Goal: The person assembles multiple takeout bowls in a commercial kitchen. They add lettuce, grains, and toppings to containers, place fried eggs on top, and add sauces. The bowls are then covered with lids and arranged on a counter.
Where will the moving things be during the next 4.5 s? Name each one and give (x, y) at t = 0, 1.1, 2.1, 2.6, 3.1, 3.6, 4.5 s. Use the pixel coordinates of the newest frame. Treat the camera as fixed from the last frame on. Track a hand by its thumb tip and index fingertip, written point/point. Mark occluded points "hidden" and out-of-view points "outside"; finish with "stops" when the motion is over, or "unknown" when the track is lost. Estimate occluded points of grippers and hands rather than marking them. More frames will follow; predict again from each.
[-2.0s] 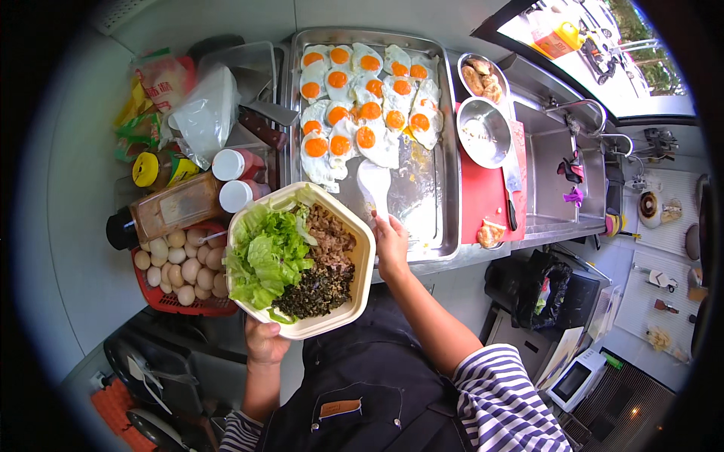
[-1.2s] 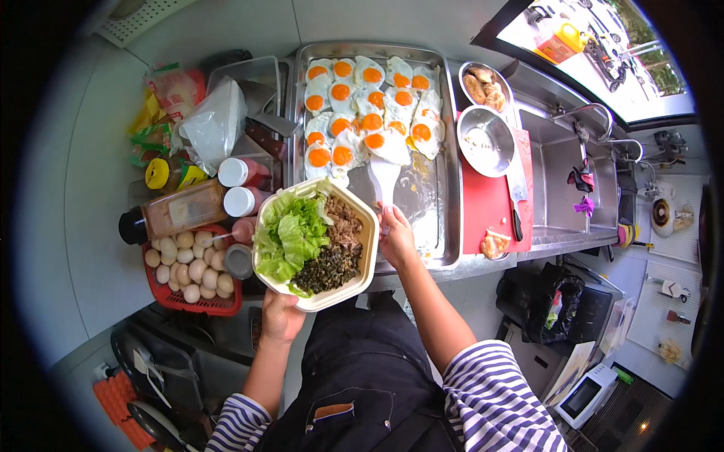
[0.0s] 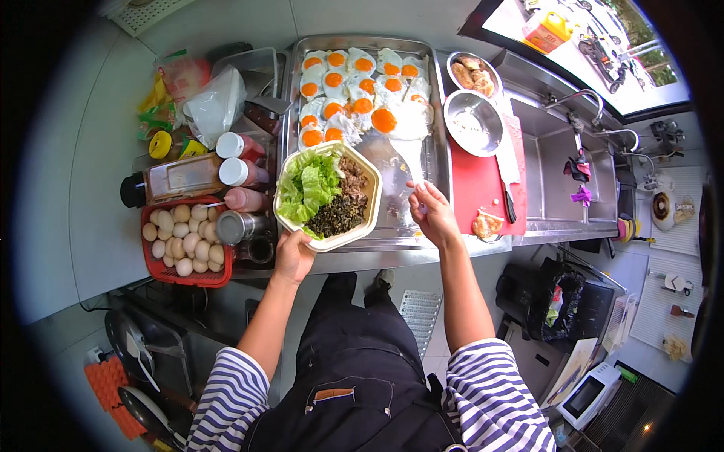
hexagonal takeout bowl with lettuce, meat and seaweed: (328, 195) (384, 196) (514, 440) (525, 436) stops
white plastic rice paddle: (409, 153) (507, 205) outside outside outside outside outside
fried egg: (396, 120) (379, 190) (517, 439) (528, 435) stops
left hand: (308, 237)/(306, 209) (332, 235)/(342, 214) (508, 427)/(510, 425) (520, 426)/(522, 424) (504, 446)/(504, 441) outside outside
right hand: (420, 186)/(408, 186) (518, 242)/(506, 243) outside outside outside outside outside

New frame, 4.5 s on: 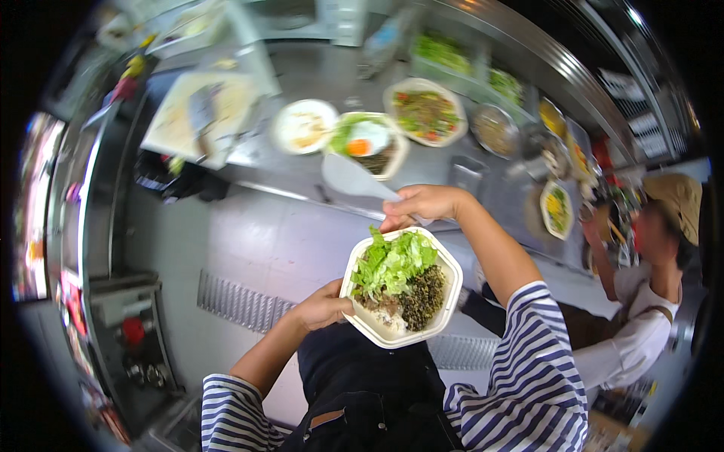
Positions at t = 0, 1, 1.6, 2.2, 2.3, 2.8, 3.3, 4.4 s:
hexagonal takeout bowl with lettuce, seaweed and exposed rice: (400, 286) (87, 351) (83, 377) (83, 376) (83, 376) (80, 370) (66, 346) (83, 357)
white plastic rice paddle: (356, 181) (66, 315) (87, 338) (87, 344) (86, 345) (80, 344) (66, 337) (76, 331)
fried egg: (86, 348) (86, 348) (86, 348) (86, 346) (85, 346) (80, 346) (66, 343) (98, 363)
left hand: (352, 311)/(368, 280) (112, 371)/(112, 366) (94, 388)/(97, 388) (89, 391)/(95, 389) (90, 391)/(96, 390) (89, 384)/(93, 382) (80, 360)/(80, 354) (98, 386)/(101, 378)
right hand: (386, 206)/(387, 223) (70, 313)/(75, 307) (84, 333)/(86, 327) (87, 345)/(90, 345) (85, 344)/(89, 347) (79, 342)/(82, 344) (64, 335)/(66, 334) (81, 327)/(81, 324)

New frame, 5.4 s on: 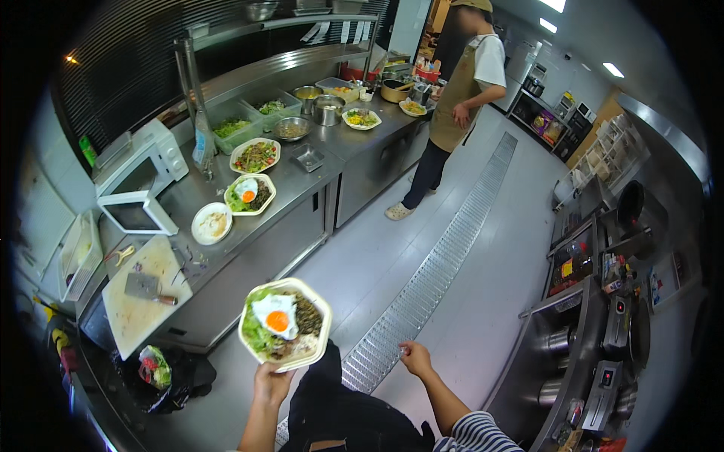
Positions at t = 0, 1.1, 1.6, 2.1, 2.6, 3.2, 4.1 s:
hexagonal takeout bowl with lettuce, meat and seaweed: (250, 194) (250, 194) (260, 197) (376, 212) (487, 235) (482, 148) (450, 102)
hexagonal takeout bowl with lettuce, seaweed and exposed rice: (285, 324) (274, 226) (231, 229) (323, 195) (452, 208) (455, 143) (424, 111)
fried egg: (248, 191) (248, 191) (257, 197) (376, 210) (488, 233) (482, 148) (450, 104)
fried egg: (276, 316) (263, 247) (217, 248) (316, 201) (447, 209) (452, 145) (415, 120)
left hand: (277, 365)/(278, 341) (293, 239)/(280, 240) (238, 250)/(231, 245) (306, 209)/(310, 203) (436, 209)/(438, 212) (452, 151)/(448, 151) (440, 112)/(428, 115)
right hand: (402, 355)/(400, 345) (288, 215)/(286, 218) (285, 221)/(278, 217) (398, 247)/(393, 241) (491, 267)/(489, 262) (490, 174)/(488, 172) (461, 117)/(456, 117)

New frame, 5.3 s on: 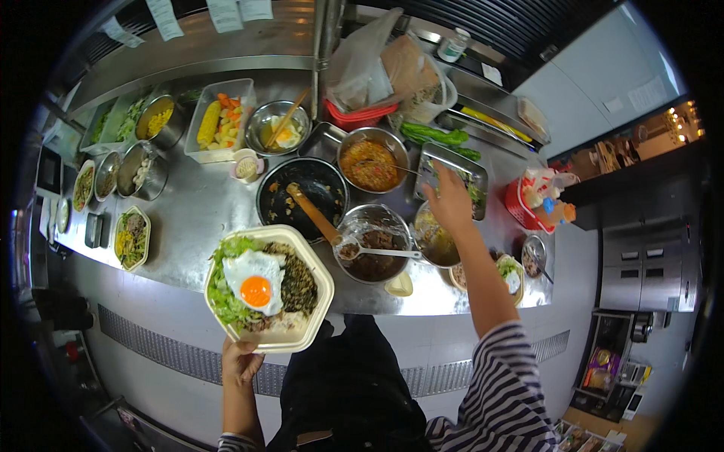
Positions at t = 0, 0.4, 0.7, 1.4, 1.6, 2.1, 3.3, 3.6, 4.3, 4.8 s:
hexagonal takeout bowl with lettuce, seaweed and exposed rice: (269, 288) (262, 238) (265, 218) (283, 201) (293, 197) (360, 175) (221, 244) (238, 237) (270, 230) (389, 239)
fried egg: (256, 284) (249, 233) (249, 213) (276, 188) (288, 184) (365, 159) (215, 235) (232, 226) (264, 217) (389, 224)
long metal sauce spoon: (405, 169) (384, 162) (380, 177) (395, 179) (400, 171) (387, 136) (365, 179) (373, 180) (388, 184) (528, 232)
left hand: (248, 347)/(249, 316) (262, 303)/(249, 267) (262, 283)/(250, 257) (271, 251)/(268, 230) (276, 245)/(276, 226) (323, 211)/(334, 195) (198, 303)/(204, 272) (210, 294)/(217, 265) (226, 287)/(242, 258) (332, 290)/(348, 255)
right hand: (430, 183)/(437, 170) (400, 170)/(406, 171) (402, 191)/(409, 196) (423, 187)/(419, 199) (432, 182)/(423, 193) (437, 161)/(436, 167) (384, 195)/(390, 203) (400, 183)/(397, 196) (422, 194)/(411, 199) (550, 271)/(537, 272)

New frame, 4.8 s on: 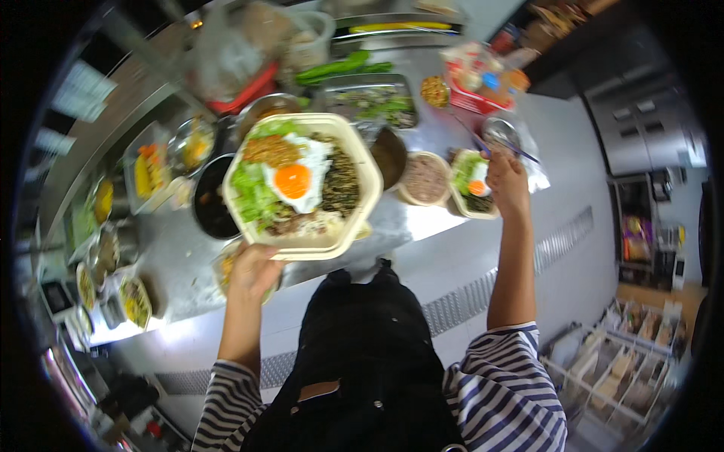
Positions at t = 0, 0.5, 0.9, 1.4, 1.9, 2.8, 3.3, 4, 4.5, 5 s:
hexagonal takeout bowl with lettuce, seaweed and exposed rice: (302, 186) (354, 193) (341, 212) (220, 305) (180, 314) (147, 295) (145, 298) (132, 301) (139, 319) (166, 241)
fried egg: (296, 174) (344, 183) (327, 204) (209, 307) (174, 312) (145, 293) (143, 297) (126, 300) (134, 319) (160, 237)
long metal sauce spoon: (458, 118) (487, 183) (492, 175) (478, 155) (330, 124) (314, 99) stops
round paper-lined bowl of fried food: (240, 269) (240, 269) (240, 269) (240, 269) (240, 269) (240, 269) (240, 269) (240, 269) (240, 269) (266, 223)
white printed order ticket: (75, 102) (75, 102) (75, 102) (75, 102) (75, 102) (91, 124) (56, 109) (312, 283) (307, 242) (299, 258)
white printed order ticket: (90, 81) (90, 81) (90, 81) (90, 81) (90, 81) (90, 81) (85, 99) (322, 288) (313, 247) (301, 261)
left hand: (268, 251)/(277, 215) (326, 253)/(327, 220) (323, 279)/(319, 239) (245, 363)/(229, 335) (194, 354)/(189, 341) (150, 334)/(151, 312) (147, 337)/(148, 317) (140, 342)/(135, 320) (151, 347)/(147, 334) (162, 279)/(164, 260)
right hand: (497, 149)/(483, 156) (515, 207)/(513, 210) (522, 203)/(519, 202) (503, 187)/(493, 190) (321, 105)/(337, 110) (110, 108)/(112, 98) (75, 94)/(79, 87) (317, 287)/(333, 264) (315, 243)/(318, 230) (307, 240)/(309, 239)

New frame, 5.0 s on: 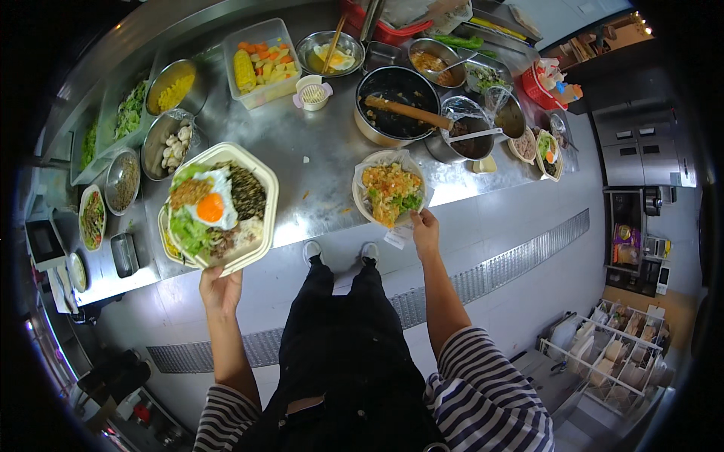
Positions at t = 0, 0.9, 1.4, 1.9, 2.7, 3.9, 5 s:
hexagonal takeout bowl with lettuce, meat and seaweed: (549, 155) (549, 155) (549, 155) (549, 155) (549, 189) (622, 200) (617, 127)
hexagonal takeout bowl with lettuce, seaweed and exposed rice: (221, 208) (441, 170) (538, 215) (549, 158) (552, 153) (624, 163) (615, 95)
fried egg: (551, 154) (551, 154) (551, 154) (551, 154) (550, 186) (624, 200) (618, 127)
fried egg: (210, 201) (440, 159) (543, 207) (550, 150) (553, 145) (625, 160) (615, 92)
round paper-lined bowl of fried food: (389, 190) (445, 292) (499, 291) (521, 235) (532, 223) (624, 184) (617, 113)
white printed order ticket: (402, 232) (474, 343) (527, 334) (558, 243) (530, 214) hidden (612, 142)
white printed order ticket: (398, 235) (454, 342) (504, 336) (539, 245) (514, 215) hidden (601, 144)
left hand: (217, 269)/(214, 238) (419, 216)/(428, 199) (516, 234)/(514, 234) (533, 181)/(529, 185) (545, 174)/(536, 177) (622, 166)/(617, 167) (614, 98)/(610, 101)
right hand: (413, 212)/(410, 210) (474, 309)/(466, 300) (520, 303)/(509, 299) (555, 232)/(551, 229) (529, 211)/(527, 209) (606, 219)/(606, 218) (607, 145)/(606, 144)

